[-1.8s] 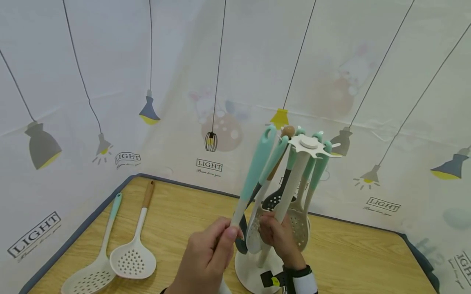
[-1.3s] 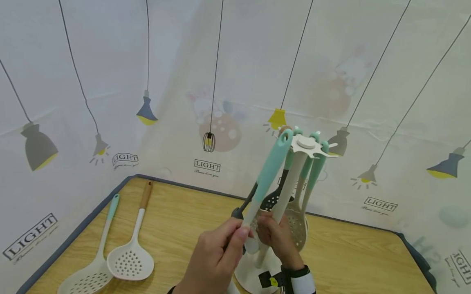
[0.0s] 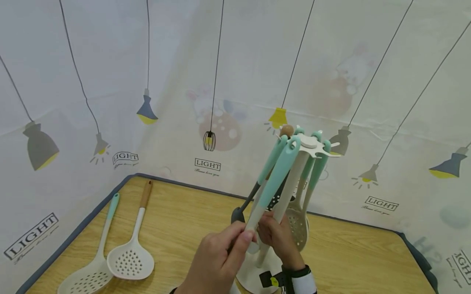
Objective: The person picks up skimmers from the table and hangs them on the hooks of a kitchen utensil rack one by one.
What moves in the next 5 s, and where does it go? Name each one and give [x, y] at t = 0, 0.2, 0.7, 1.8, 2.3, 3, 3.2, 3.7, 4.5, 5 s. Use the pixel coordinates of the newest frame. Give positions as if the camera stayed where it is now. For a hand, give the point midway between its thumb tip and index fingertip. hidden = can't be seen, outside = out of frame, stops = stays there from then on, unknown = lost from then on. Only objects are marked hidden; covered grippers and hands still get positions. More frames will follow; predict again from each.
left hand: [251, 233] [251, 234] [252, 233] [250, 231] [253, 233] [258, 221] [255, 219] [247, 217] [228, 221] [209, 217]

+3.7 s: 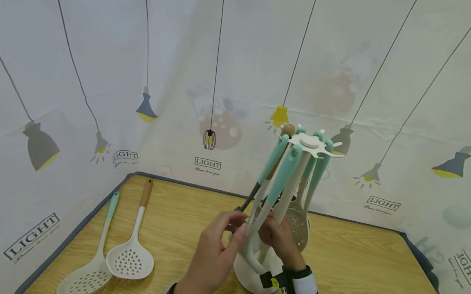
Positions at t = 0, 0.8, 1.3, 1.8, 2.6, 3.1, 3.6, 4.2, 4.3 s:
white skimmer with mint-green handle: [102, 244] [102, 244] [102, 244] [102, 244] [102, 244] [102, 244] [102, 244] [105, 224] [105, 224]
left hand: [247, 217] [228, 221] [209, 217] [183, 205] [142, 207] [134, 211] [133, 216] [131, 224] [131, 225]

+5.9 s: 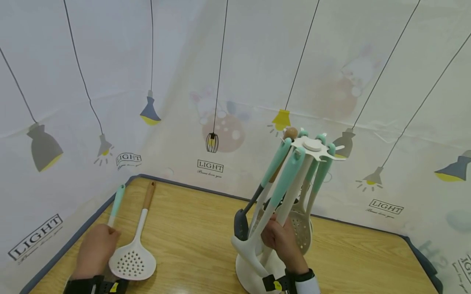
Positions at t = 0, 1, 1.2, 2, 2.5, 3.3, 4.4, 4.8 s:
white skimmer with mint-green handle: [110, 224] [108, 225] [108, 225] [111, 220] [122, 219] [118, 216] [159, 216] [176, 218]
left hand: [123, 230] [115, 225] [116, 225] [118, 215] [130, 213] [128, 208] [168, 211] [184, 216]

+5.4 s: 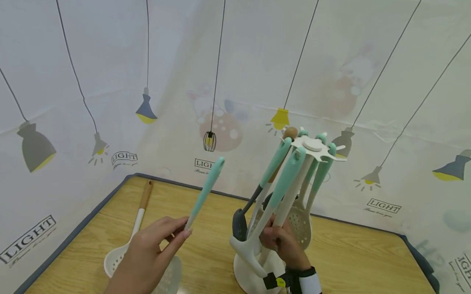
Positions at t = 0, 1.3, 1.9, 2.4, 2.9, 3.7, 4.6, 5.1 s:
white skimmer with mint-green handle: [266, 214] [255, 208] [246, 204] [244, 199] stops
white skimmer with mint-green handle: [188, 226] [192, 228] [189, 227] [187, 226] [189, 225] [207, 226] [230, 218] [242, 218]
white utensil rack with hanging utensils: [284, 206] [280, 205] [276, 204] stops
left hand: [196, 223] [199, 224] [196, 221] [194, 220] [196, 219] [211, 221] [233, 214] [243, 215]
right hand: [268, 227] [260, 223] [256, 221] [256, 218] [254, 217] stops

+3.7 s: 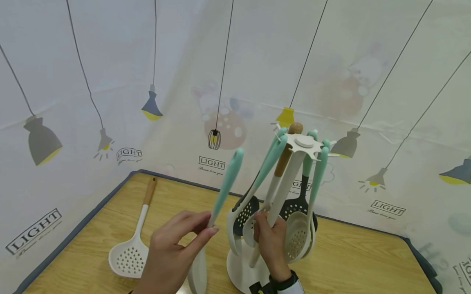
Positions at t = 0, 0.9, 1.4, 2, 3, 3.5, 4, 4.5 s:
white skimmer with mint-green handle: [210, 224] [234, 216] [246, 217] [250, 218] [253, 218] [251, 217] [250, 218] [258, 219]
left hand: [217, 219] [239, 212] [248, 214] [253, 216] [255, 215] [255, 212] [253, 220] [231, 220]
right hand: [258, 216] [258, 215] [257, 213] [257, 212] [256, 212] [256, 212] [257, 215] [254, 227]

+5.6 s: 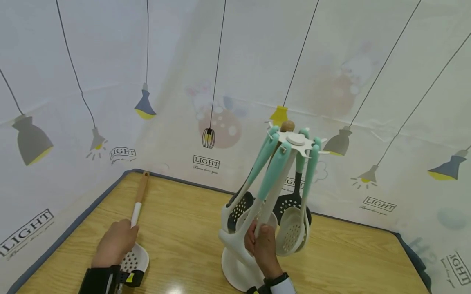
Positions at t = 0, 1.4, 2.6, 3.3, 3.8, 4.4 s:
white skimmer with mint-green handle: [252, 216] [302, 219] [299, 223] stops
white skimmer with wooden handle: [133, 225] [138, 226] [138, 224] [150, 218] [158, 212] [172, 207]
left hand: [142, 228] [144, 227] [148, 227] [160, 213] [171, 202] [184, 201]

